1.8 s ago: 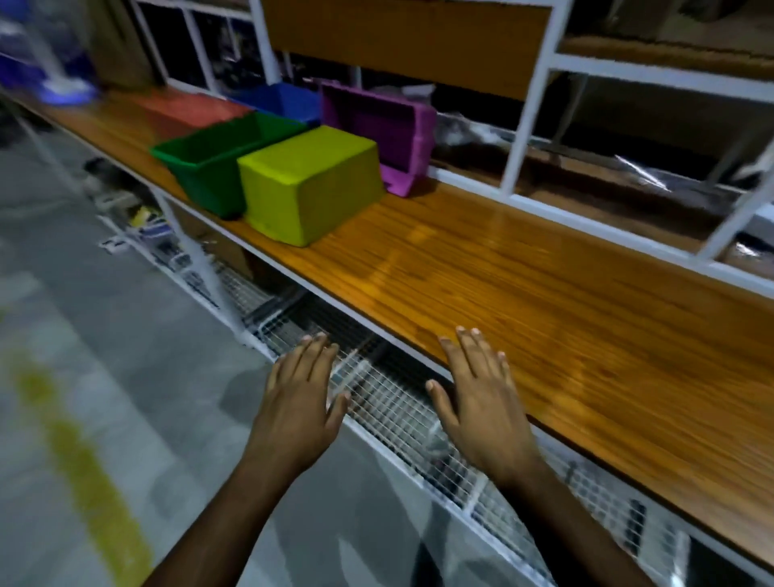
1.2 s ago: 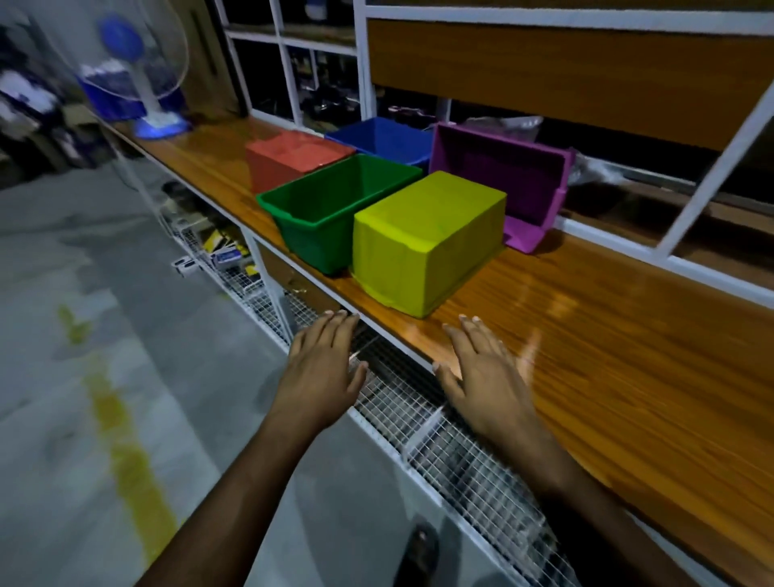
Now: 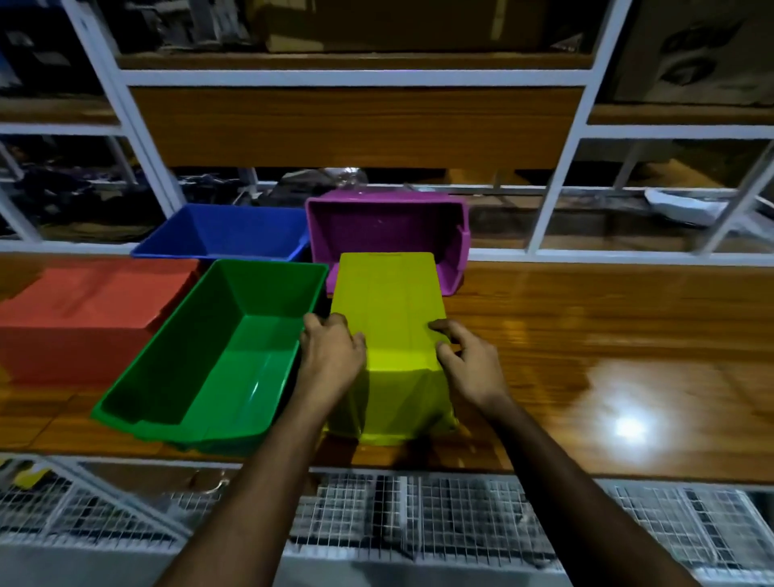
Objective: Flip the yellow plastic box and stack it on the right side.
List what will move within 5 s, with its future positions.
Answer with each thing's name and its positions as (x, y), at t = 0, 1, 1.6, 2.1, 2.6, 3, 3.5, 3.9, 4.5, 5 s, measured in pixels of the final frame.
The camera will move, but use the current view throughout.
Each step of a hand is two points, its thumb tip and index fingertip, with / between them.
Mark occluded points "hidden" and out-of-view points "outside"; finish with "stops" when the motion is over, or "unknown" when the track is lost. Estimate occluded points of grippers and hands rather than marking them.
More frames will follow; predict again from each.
yellow plastic box: (389, 339) (526, 349) (513, 338) (527, 339) (509, 350) (481, 349) (497, 357) (630, 397) outside outside
left hand: (361, 333)/(341, 323) (539, 348)/(506, 331) (569, 304)/(505, 288) (534, 329)/(522, 298) (554, 302)/(515, 284) (443, 336)/(452, 335) (447, 343)/(460, 334) (574, 357)/(594, 340) outside outside
right hand: (439, 346)/(428, 328) (627, 340)/(617, 325) (598, 320)/(600, 316) (602, 317)/(602, 295) (588, 306)/(569, 296) (572, 352)/(567, 347) (598, 347)/(595, 348) outside outside unknown

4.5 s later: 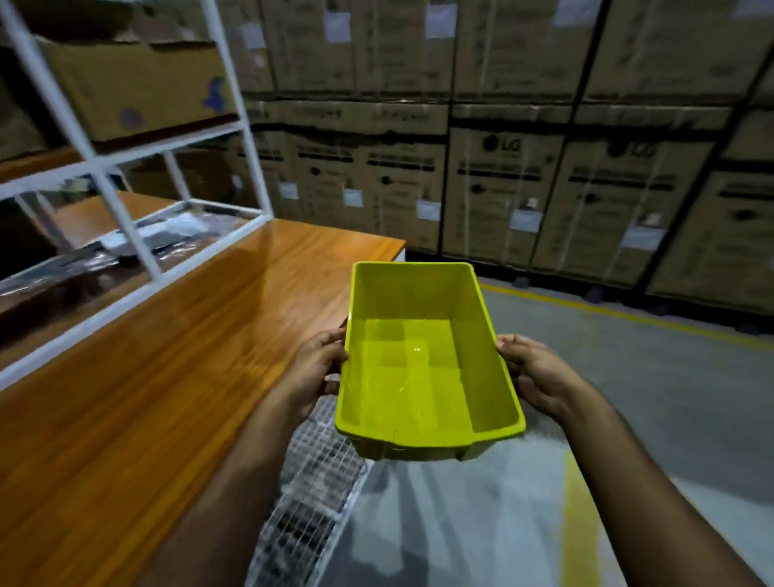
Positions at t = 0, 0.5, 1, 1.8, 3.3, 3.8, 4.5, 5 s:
yellow plastic box: (423, 359) (504, 258) (446, 190) (369, 198) (358, 213) (357, 215) (360, 210) (362, 211)
left hand: (344, 359)/(361, 337) (438, 267)/(448, 259) (395, 208)/(399, 201) (339, 217)/(341, 205) (382, 194)/(366, 193) (382, 192)/(360, 193) (383, 190)/(362, 191) (378, 191)/(360, 198)
right hand: (493, 346)/(486, 345) (550, 270)/(545, 268) (473, 196)/(467, 197) (376, 191)/(370, 192) (388, 243)/(372, 239) (385, 246)/(370, 244) (390, 239)/(372, 237) (389, 230)/(373, 232)

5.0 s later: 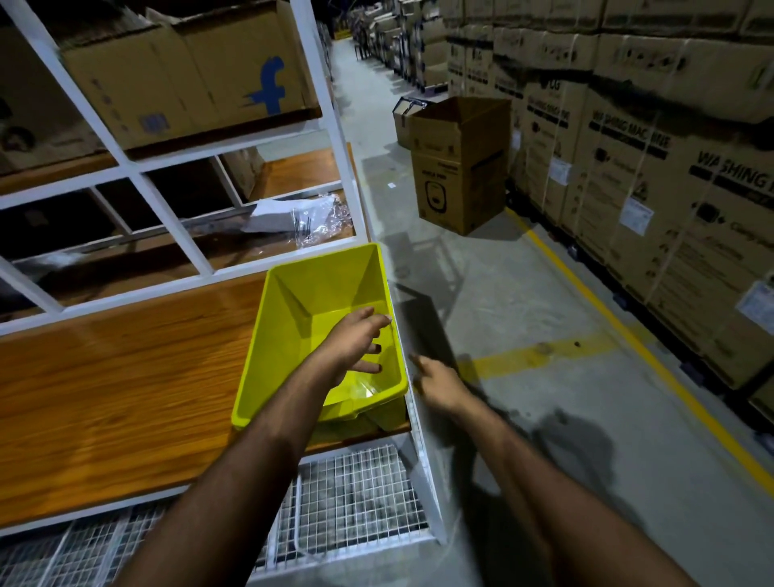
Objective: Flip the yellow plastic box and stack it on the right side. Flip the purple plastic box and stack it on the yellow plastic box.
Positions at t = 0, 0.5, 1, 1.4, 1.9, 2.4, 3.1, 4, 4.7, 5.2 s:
left hand: (388, 319)/(375, 307) (278, 327)/(274, 299) outside outside outside outside outside outside outside outside
right hand: (415, 381)/(403, 359) (351, 316)/(351, 286) (44, 421)/(64, 373) outside outside outside outside outside outside outside

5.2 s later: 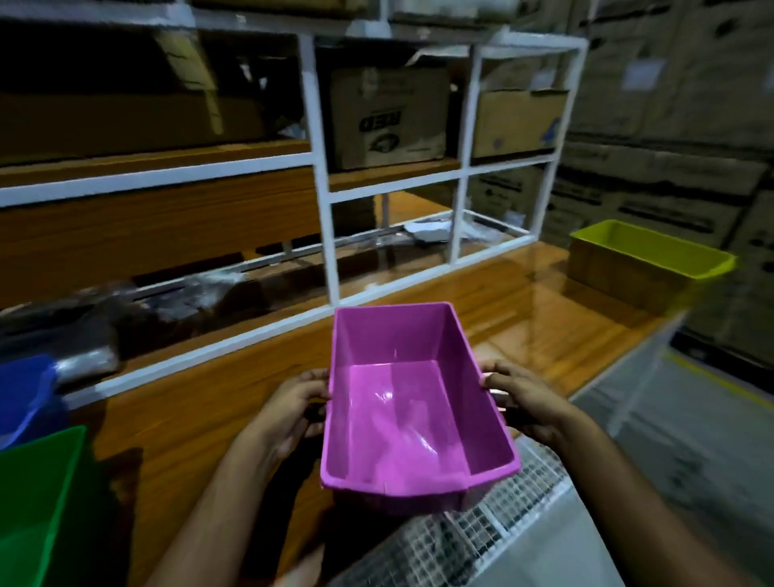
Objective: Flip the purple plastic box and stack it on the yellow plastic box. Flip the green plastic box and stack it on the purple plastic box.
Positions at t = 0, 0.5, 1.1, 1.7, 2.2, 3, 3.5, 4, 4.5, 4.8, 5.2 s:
purple plastic box: (409, 405) (714, 462) outside outside outside (664, 234) (653, 254) (655, 254) (655, 247) stops
left hand: (334, 398)/(348, 374) (637, 422)/(657, 403) outside outside outside (662, 225)/(658, 215) (650, 255)/(645, 247) (653, 254)/(641, 253) (687, 266)/(667, 257) (670, 338)/(641, 329) (641, 468)/(596, 462)
right hand: (477, 387)/(466, 374) outside outside outside outside (697, 213)/(681, 212) (685, 236)/(674, 238) (686, 233)/(673, 238) (714, 243)/(688, 237) (689, 285)/(654, 275) (633, 379)/(585, 357)

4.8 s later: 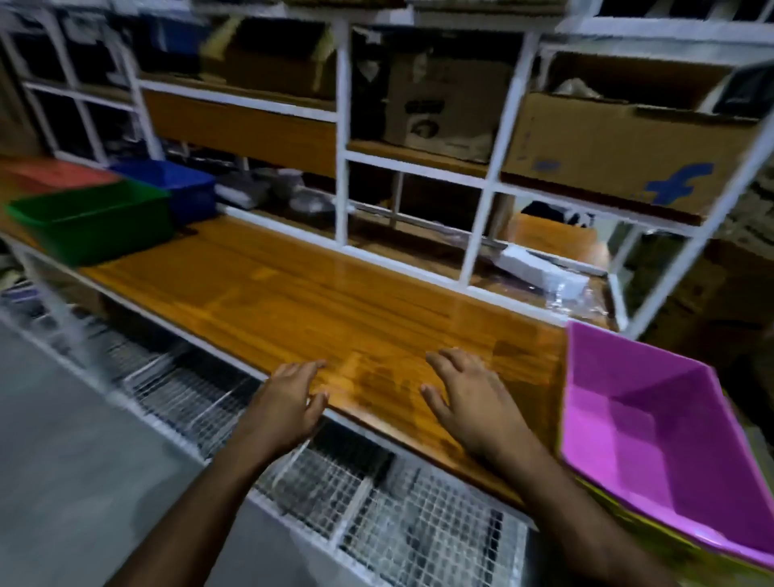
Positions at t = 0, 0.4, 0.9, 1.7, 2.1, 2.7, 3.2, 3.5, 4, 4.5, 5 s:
green plastic box: (94, 220) (94, 220) (94, 220) (74, 201) (89, 211) (116, 222) (138, 257) (115, 337) outside outside outside
left hand: (327, 387)/(325, 357) (150, 359)/(144, 324) (77, 275)/(70, 253) (77, 211)/(95, 208) (71, 194)/(78, 186) (91, 203)/(110, 199) (138, 228)/(161, 222) (142, 283)/(168, 282) (159, 444)/(178, 463) outside outside
right hand: (422, 382)/(427, 351) (228, 338)/(251, 311) (124, 269)/(145, 252) (90, 205)/(114, 214) (115, 214)/(118, 211) (155, 228)/(158, 230) (148, 280)/(157, 275) (87, 387)/(103, 380) outside outside unknown

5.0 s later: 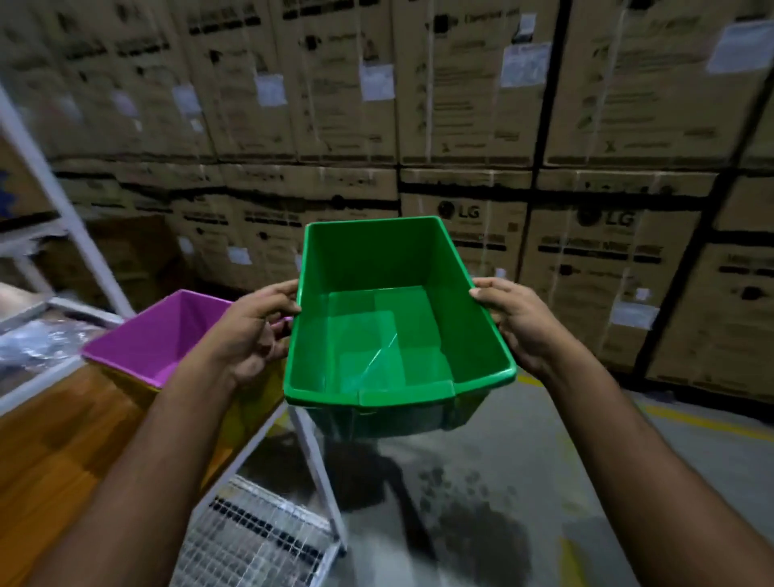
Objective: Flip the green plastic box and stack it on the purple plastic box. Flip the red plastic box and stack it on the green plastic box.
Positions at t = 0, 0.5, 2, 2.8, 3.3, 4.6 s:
green plastic box: (389, 324) (227, 269) (212, 327) (215, 317) hidden hidden
left hand: (299, 313)/(320, 283) (122, 283)/(130, 251) (144, 375)/(134, 366) outside unknown
right hand: (468, 294)/(459, 286) (289, 229)/(276, 226) (245, 300)/(239, 301) (118, 508)/(49, 506) unknown

